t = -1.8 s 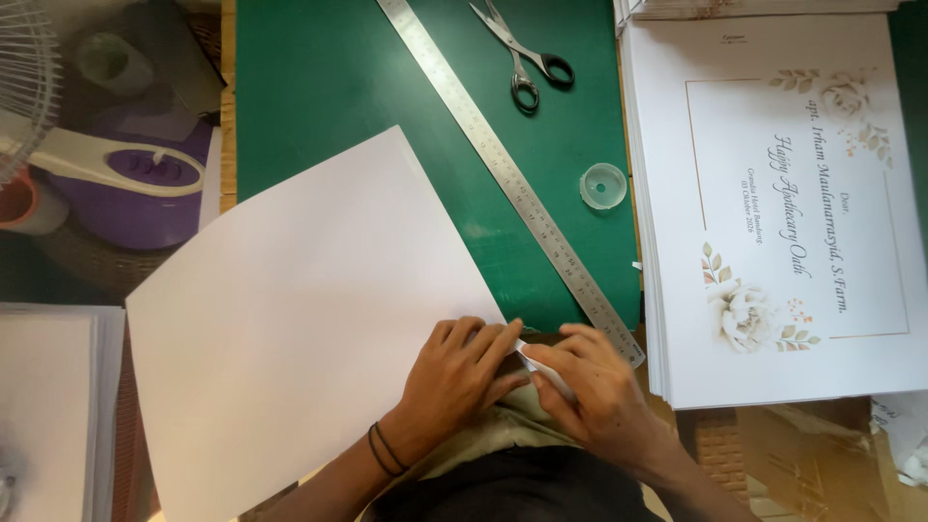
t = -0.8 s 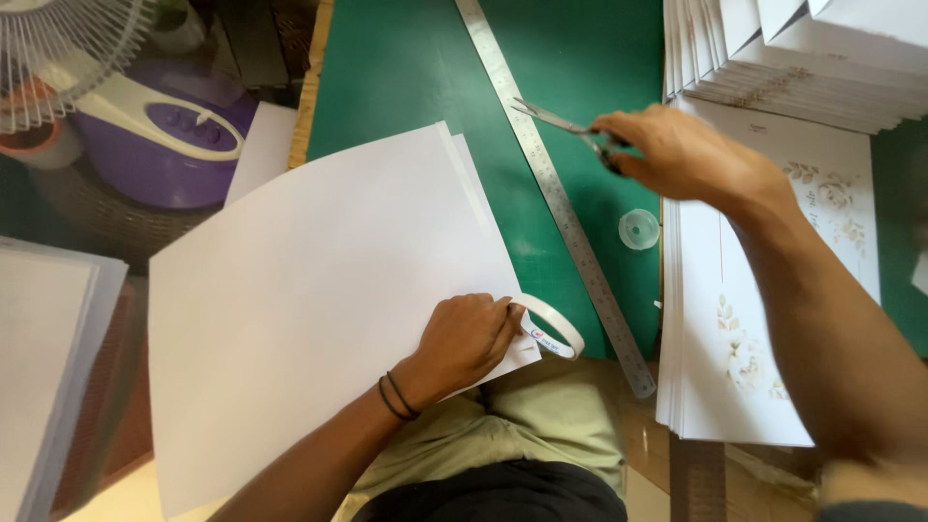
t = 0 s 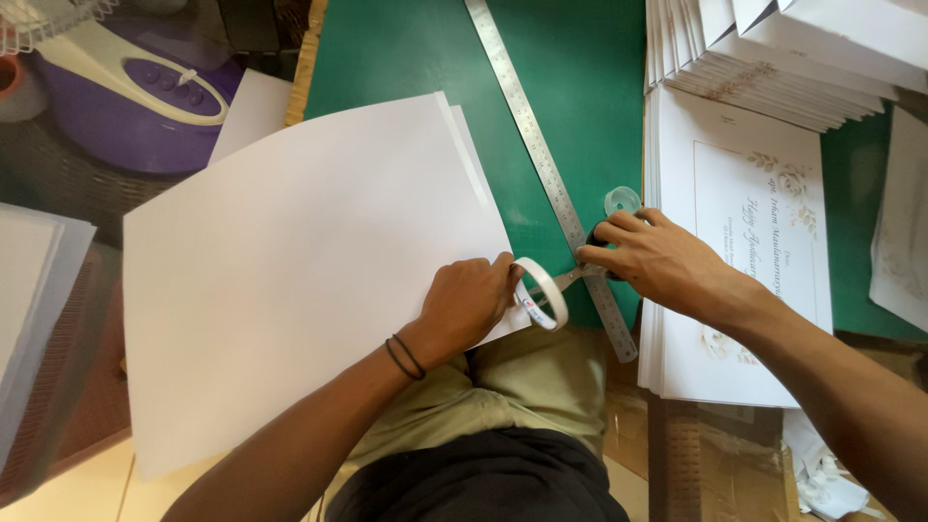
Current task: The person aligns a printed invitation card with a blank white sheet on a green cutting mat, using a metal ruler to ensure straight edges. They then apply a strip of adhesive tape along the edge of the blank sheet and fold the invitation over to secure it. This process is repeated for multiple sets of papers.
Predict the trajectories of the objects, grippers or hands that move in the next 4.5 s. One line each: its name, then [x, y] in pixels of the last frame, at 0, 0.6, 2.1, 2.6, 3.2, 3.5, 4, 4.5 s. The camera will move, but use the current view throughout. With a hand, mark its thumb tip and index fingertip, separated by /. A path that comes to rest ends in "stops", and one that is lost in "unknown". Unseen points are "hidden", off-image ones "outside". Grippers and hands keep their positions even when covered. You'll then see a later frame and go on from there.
black-handled scissors: [577, 271] [568, 286] [604, 119] stops
white adhesive tape roll: [539, 293] [544, 301] [573, 292] [553, 311] [563, 311] [574, 312] [542, 339] [541, 342]
large blank white paper sheets: [316, 273] [313, 271] [338, 262] [330, 262] [336, 269] [332, 260] [347, 257] [347, 257]
left hand: [520, 275]/[502, 276] [526, 279]/[504, 285] [531, 319]/[529, 279] [523, 327]/[530, 291] [486, 350]/[512, 310] [481, 329]/[506, 298] [540, 294]/[547, 300] [468, 124]/[464, 129]
right hand: [612, 275]/[577, 254] [612, 283]/[569, 265] [566, 327]/[548, 341] [531, 351]/[529, 334] [541, 349]/[527, 315] [560, 352]/[544, 332] [546, 374]/[535, 367] [545, 370]/[534, 342]

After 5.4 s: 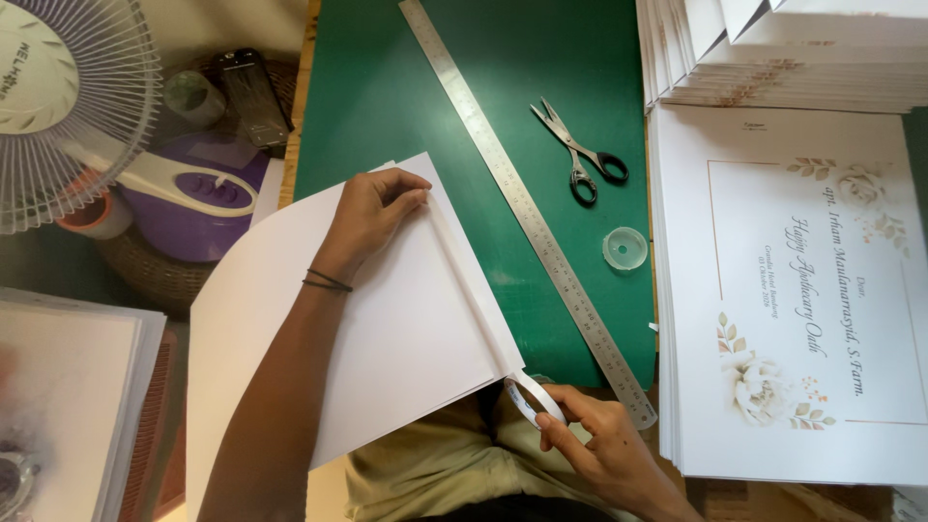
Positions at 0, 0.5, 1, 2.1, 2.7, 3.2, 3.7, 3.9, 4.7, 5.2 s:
white adhesive tape roll: [535, 402] [535, 403] [539, 402] [570, 404] [585, 399] [580, 401] [537, 399] [535, 394] [534, 394] [529, 408]
left hand: [421, 194]/[426, 188] [421, 194]/[427, 189] [418, 193]/[419, 193] [419, 202]/[424, 201] [417, 208]/[415, 210] [402, 203]/[401, 208] [415, 179]/[416, 179] [417, 163]/[418, 164] [420, 153]/[418, 156] [423, 152]/[420, 152]
right hand: [540, 416]/[524, 387] [540, 416]/[529, 388] [543, 414]/[530, 384] [584, 407]/[571, 375] [597, 404]/[586, 370] [593, 402]/[583, 370] [543, 407]/[539, 367] [538, 408]/[541, 352] [543, 406]/[547, 373] [532, 383]/[520, 366]

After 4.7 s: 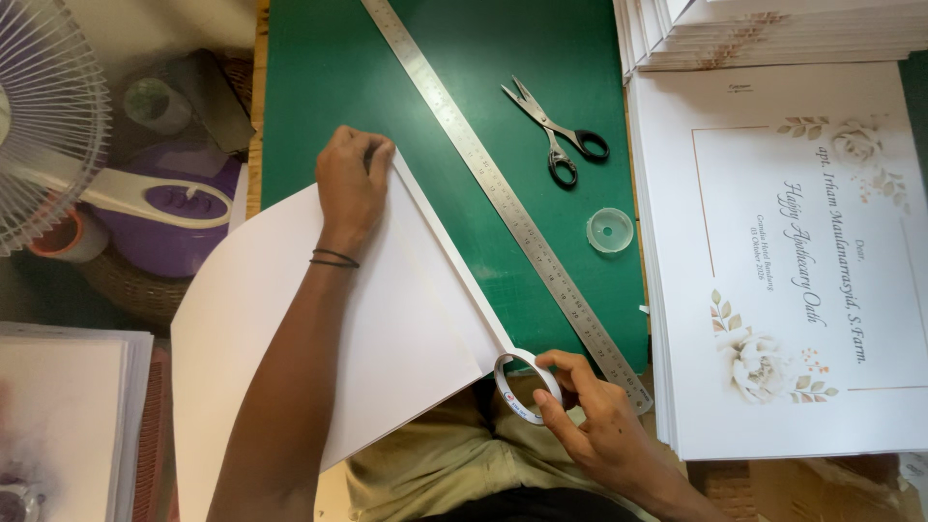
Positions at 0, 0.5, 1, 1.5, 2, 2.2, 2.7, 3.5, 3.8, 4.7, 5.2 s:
white adhesive tape roll: [528, 387] [522, 403] [529, 387] [529, 386] [528, 388] [527, 387] [527, 384] [523, 390] [530, 388] [498, 322] [492, 293]
left hand: [390, 144]/[388, 147] [392, 143]/[390, 143] [392, 142]/[389, 144] [392, 141]/[389, 140] [397, 140]/[378, 137] [396, 141]/[378, 135] [396, 137]/[375, 129] [422, 208]/[419, 174] [492, 366]/[494, 300] [477, 293]/[474, 297] [466, 276]/[471, 294]
right hand: [538, 398]/[541, 364] [525, 377]/[511, 360] [507, 381]/[504, 344] [513, 365]/[506, 341] [515, 370]/[506, 341] [512, 372]/[505, 341] [515, 362]/[504, 338] [518, 370]/[505, 340] [519, 371]/[510, 337] [556, 153]/[566, 129] [583, 162]/[574, 129]

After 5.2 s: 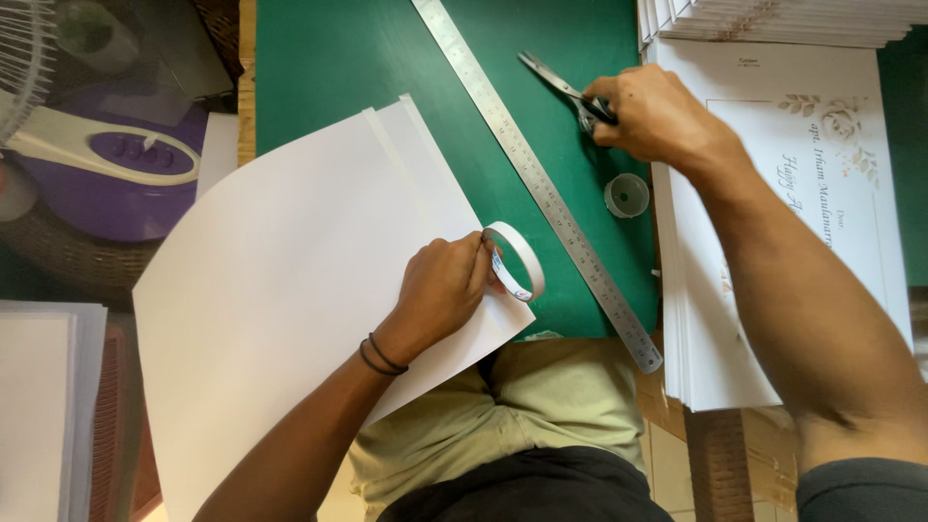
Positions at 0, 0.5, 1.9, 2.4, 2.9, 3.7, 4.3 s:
black-handled scissors: [577, 99] [586, 243] [551, 101] stops
white adhesive tape roll: [513, 261] [521, 268] [571, 361] hidden hidden hidden hidden
large blank white paper sheets: [325, 297] [313, 299] [323, 313] [325, 301] [328, 290] [342, 305] [283, 310]
left hand: [488, 243]/[489, 261] [496, 249]/[484, 264] [540, 344]/[522, 321] [544, 383]/[539, 322] [550, 392]/[545, 328] [161, 266]/[141, 256] [7, 90]/outside
right hand: [601, 132]/[591, 97] [623, 251]/[591, 228] [623, 397]/[589, 395] unknown

